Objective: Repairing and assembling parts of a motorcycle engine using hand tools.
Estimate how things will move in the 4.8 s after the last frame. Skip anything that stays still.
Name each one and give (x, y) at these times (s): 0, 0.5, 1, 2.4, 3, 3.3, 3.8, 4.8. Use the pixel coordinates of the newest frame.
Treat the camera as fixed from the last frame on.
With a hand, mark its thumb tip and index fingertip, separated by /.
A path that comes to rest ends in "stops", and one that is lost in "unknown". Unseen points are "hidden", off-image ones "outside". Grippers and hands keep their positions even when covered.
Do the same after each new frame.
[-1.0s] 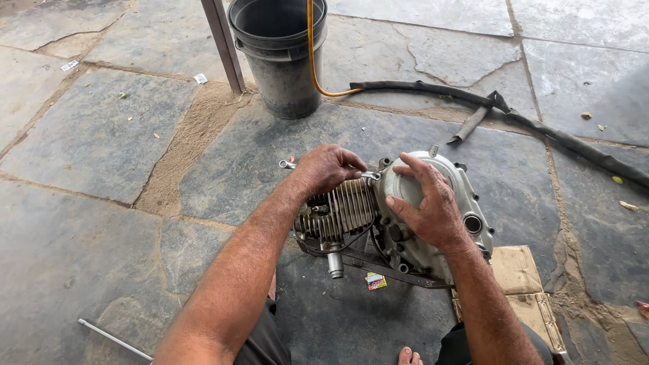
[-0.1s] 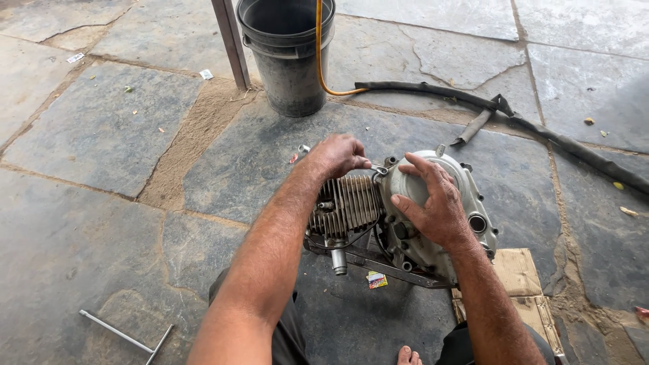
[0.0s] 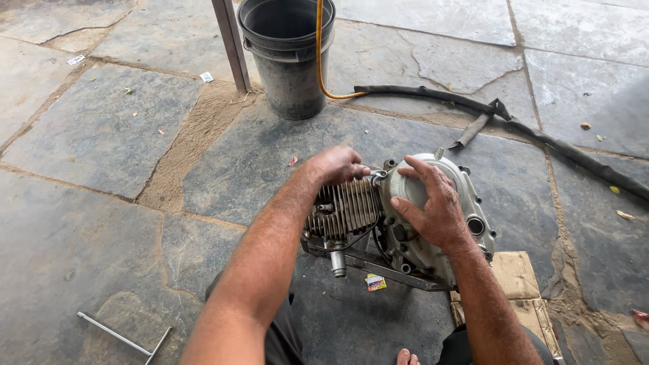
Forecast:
silver ring spanner: (340, 169) (363, 206) (338, 160) (331, 166) (335, 163) (338, 160) (345, 147) (381, 224)
left hand: (370, 172)/(359, 179) (381, 177)/(379, 190) (377, 165)/(362, 166) (368, 157)/(361, 164) (372, 171)/(361, 169) (375, 170)/(367, 167) (378, 171)/(370, 158) (382, 199)/(378, 208)

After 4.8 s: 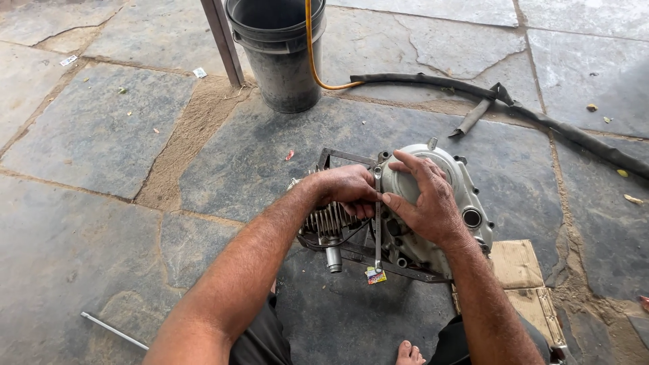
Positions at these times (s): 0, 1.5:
silver ring spanner: (378, 220) (427, 140)
left hand: (378, 194)/(375, 204) (370, 178)/(374, 170)
right hand: (385, 198)/(398, 152) (431, 175)/(422, 184)

